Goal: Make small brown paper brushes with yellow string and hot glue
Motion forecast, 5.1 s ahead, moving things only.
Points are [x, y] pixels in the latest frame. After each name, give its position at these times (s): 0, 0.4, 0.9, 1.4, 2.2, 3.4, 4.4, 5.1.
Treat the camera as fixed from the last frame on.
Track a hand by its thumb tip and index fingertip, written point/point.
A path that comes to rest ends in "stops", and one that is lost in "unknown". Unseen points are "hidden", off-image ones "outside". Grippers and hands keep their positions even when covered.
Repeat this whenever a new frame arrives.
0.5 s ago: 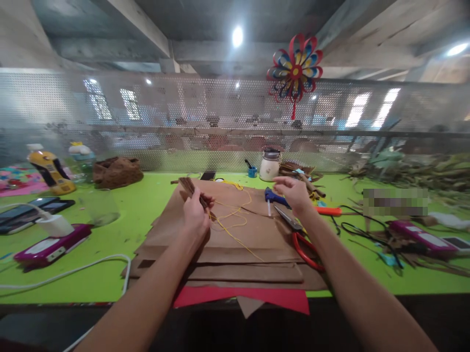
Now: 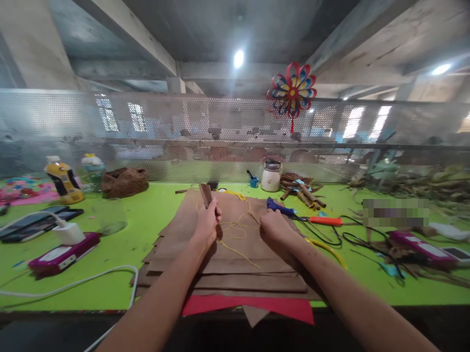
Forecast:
brown stick-like bundle: [209, 204] [233, 208] [245, 229] [252, 208] [259, 190] [262, 207] [274, 199] [277, 199]
yellow string: [234, 248] [236, 251] [241, 253] [240, 234] [253, 227] [229, 216] [226, 222] [226, 226]
left hand: [216, 198]/[216, 204] [240, 215]/[241, 219] [250, 236]/[245, 238] [241, 219]/[240, 210] [250, 220]/[251, 226] [204, 195]/[205, 195] [200, 195]/[202, 193] [180, 193]/[186, 187]
right hand: [262, 228]/[262, 229] [325, 170]/[318, 170] [257, 211]/[252, 203] [260, 211]/[261, 215] [262, 198]/[261, 200] [270, 211]/[272, 217] [282, 204]/[283, 208] [283, 203]/[287, 207]

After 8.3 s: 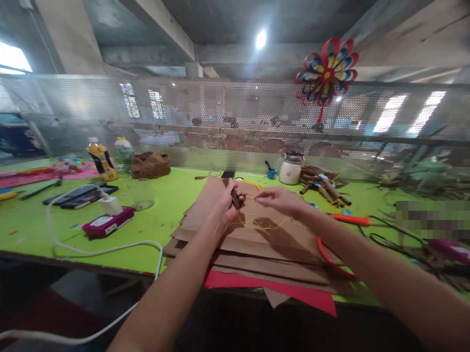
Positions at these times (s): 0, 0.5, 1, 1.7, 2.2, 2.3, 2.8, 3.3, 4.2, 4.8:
brown stick-like bundle: [236, 198] [234, 198] [230, 197] [236, 199] [239, 199] [239, 199] [235, 207] [236, 210] [233, 205] [232, 200]
yellow string: [257, 226] [244, 218] [243, 236] [248, 225] [253, 226] [253, 226] [249, 228] [248, 231] [243, 244] [254, 228]
left hand: [233, 179]/[237, 186] [228, 181]/[232, 187] [230, 182]/[231, 190] [235, 183]/[236, 193] [233, 184]/[244, 190] [235, 185]/[244, 189] [235, 186]/[238, 191] [235, 190]/[233, 194] [232, 189]/[228, 192] [224, 185]/[227, 188]
right hand: [259, 200]/[255, 200] [253, 218]/[253, 226] [256, 219]/[252, 231] [254, 235]/[252, 251] [265, 225]/[260, 236] [264, 227]/[259, 238] [264, 229]/[261, 242] [259, 241]/[256, 256] [253, 306]/[243, 321] [335, 203]/[334, 215]

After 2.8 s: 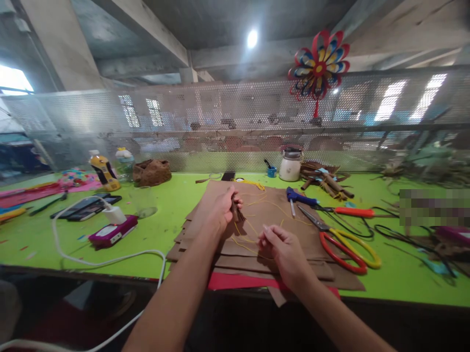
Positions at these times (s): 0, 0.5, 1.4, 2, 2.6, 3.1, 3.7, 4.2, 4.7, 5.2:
brown stick-like bundle: [235, 208] [237, 212] [234, 206] [232, 202] [229, 200] [234, 207] [240, 211] stops
yellow string: [250, 229] [249, 232] [244, 245] [256, 228] [244, 227] [242, 234] [244, 240] [247, 238] [242, 243] [241, 245]
left hand: [234, 187]/[237, 192] [234, 191]/[232, 195] [232, 191]/[228, 193] [223, 187]/[226, 190] [224, 186]/[224, 190] [233, 191]/[232, 195] [238, 188]/[241, 195] [237, 188]/[245, 191] [236, 191]/[235, 195] [239, 191]/[238, 196]
right hand: [264, 228]/[262, 242] [259, 241]/[257, 256] [255, 307]/[245, 322] [334, 198]/[334, 210] [246, 238]/[240, 249] [238, 269]/[237, 288] [242, 260]/[240, 276] [248, 241]/[243, 258] [240, 270]/[236, 288] [237, 277]/[232, 295]

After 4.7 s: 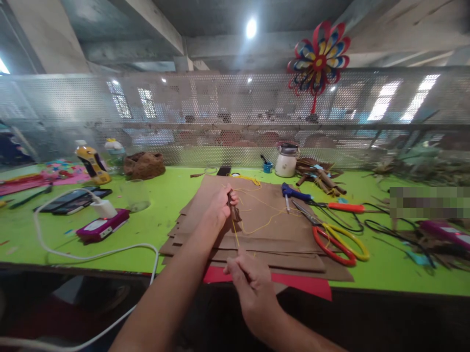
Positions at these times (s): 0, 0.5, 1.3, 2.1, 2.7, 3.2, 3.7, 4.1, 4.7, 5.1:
brown stick-like bundle: [234, 206] [235, 207] [236, 207] [232, 208] [228, 204] [235, 205] [246, 211] [250, 212] [248, 212] [242, 206]
yellow string: [236, 238] [235, 239] [242, 232] [235, 243] [225, 245] [246, 249] [234, 242] [238, 242] [253, 233] [252, 237]
left hand: [231, 186]/[230, 190] [234, 186]/[234, 191] [235, 182]/[237, 185] [231, 188]/[231, 188] [228, 185]/[230, 184] [240, 180]/[243, 175] [264, 205]/[260, 181] [271, 204]/[269, 202] [262, 193]/[264, 203] [243, 183]/[248, 190]
right hand: [234, 264]/[230, 281] [231, 271]/[225, 288] [252, 229]/[246, 240] [231, 285]/[222, 303] [231, 322]/outside [312, 198]/[306, 197] [250, 193]/[249, 197] [261, 190]/[262, 193] [283, 179]/[285, 180] [276, 183]/[278, 187]

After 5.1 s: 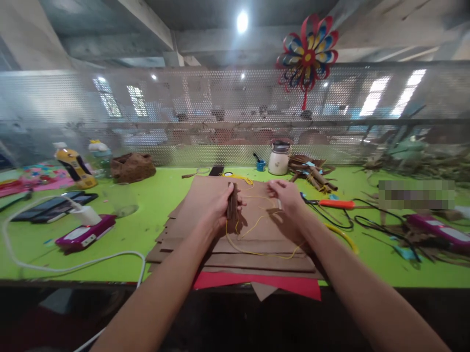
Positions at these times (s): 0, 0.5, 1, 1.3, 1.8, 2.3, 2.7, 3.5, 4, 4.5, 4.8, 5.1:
brown stick-like bundle: [232, 208] [232, 200] [224, 198] [202, 192] [188, 191] [194, 189] [194, 188] [208, 194] [228, 185] [246, 201] [252, 200] [252, 202]
yellow string: [242, 240] [235, 243] [232, 228] [231, 235] [235, 234] [234, 239] [218, 220] [223, 234] [225, 250] [228, 254] stops
left hand: [233, 184]/[239, 192] [228, 184]/[236, 189] [223, 179]/[229, 186] [199, 178]/[201, 186] [192, 184]/[189, 187] [191, 178]/[195, 184] [191, 180]/[196, 185] [209, 182]/[210, 191] [234, 188]/[228, 189] [254, 205]/[254, 195] [255, 203]/[254, 198] [254, 202]/[251, 201]
right hand: [266, 183]/[269, 187] [232, 222]/[238, 235] [237, 227]/[240, 237] [284, 175]/[275, 183] [330, 157]/[324, 164] [264, 186]/[262, 195] [218, 232]/[215, 237] [219, 268]/[226, 288] [264, 198]/[264, 202] [247, 189]/[249, 193] [254, 184]/[254, 191] [259, 182]/[258, 189]

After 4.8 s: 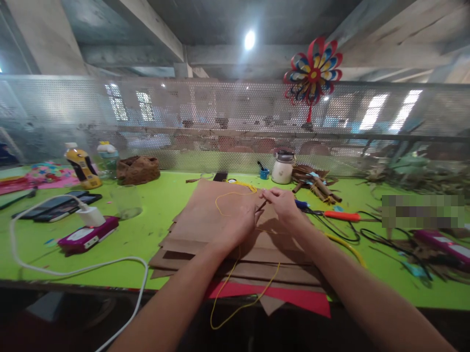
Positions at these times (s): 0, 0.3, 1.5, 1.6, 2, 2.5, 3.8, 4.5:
brown stick-like bundle: [258, 207] [259, 209] [254, 215] [254, 216] [249, 221] [258, 226] [226, 209] [223, 211]
yellow string: [235, 262] [233, 260] [239, 256] [243, 255] [236, 255] [238, 256] [226, 257] [231, 251]
left hand: [262, 210]/[260, 205] [261, 209]/[258, 208] [262, 209]/[260, 214] [265, 210]/[263, 213] [262, 204]/[265, 212] [273, 213]/[270, 222] [221, 185]/[225, 185] [218, 192]/[220, 191]
right hand: [262, 191]/[261, 198] [267, 189]/[265, 196] [264, 194]/[262, 196] [263, 195]/[261, 195] [259, 197]/[258, 198] [275, 182]/[272, 186] [224, 247]/[226, 252] [225, 251]/[232, 266]

